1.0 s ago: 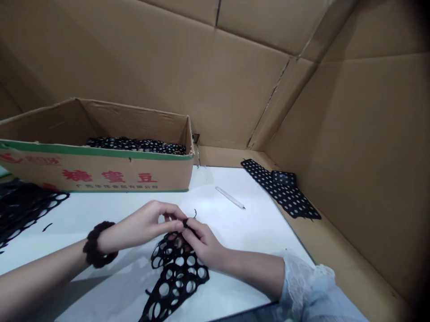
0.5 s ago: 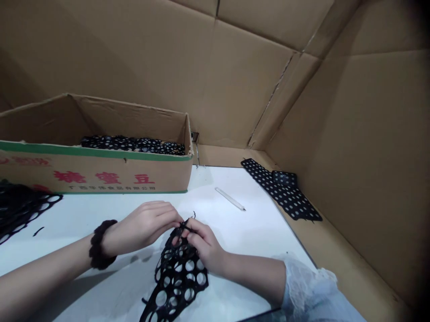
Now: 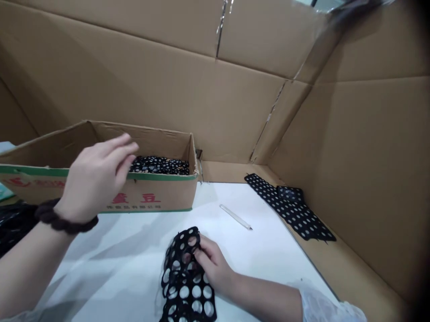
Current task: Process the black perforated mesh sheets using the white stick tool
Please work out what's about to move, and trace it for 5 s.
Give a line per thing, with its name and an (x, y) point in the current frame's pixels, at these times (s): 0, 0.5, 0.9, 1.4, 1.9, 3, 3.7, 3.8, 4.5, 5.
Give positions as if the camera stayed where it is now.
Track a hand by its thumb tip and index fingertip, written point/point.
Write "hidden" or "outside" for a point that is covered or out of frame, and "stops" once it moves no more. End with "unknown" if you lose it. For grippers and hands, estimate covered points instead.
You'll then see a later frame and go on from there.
black perforated mesh sheet: (186, 282) (174, 278) (161, 300) (162, 290) (158, 288) (161, 286) (160, 286) (159, 287) (159, 286) (159, 295)
left hand: (148, 189)/(153, 196) (185, 234)/(187, 229) (184, 242)/(182, 245) (183, 245)/(188, 242) (182, 236)/(180, 247) (180, 237)/(181, 244) (172, 227)/(180, 222) (173, 229)/(181, 225) (173, 227)/(177, 221) (177, 238)/(183, 238)
right hand: (193, 246)/(190, 257) (196, 239)/(186, 237) (187, 245)/(192, 235) (217, 205)/(214, 218) (190, 151)/(190, 142) (246, 150)/(237, 156) (164, 229)/(169, 224) (167, 228)/(170, 231) (178, 176)/(173, 174) (176, 231)/(168, 219)

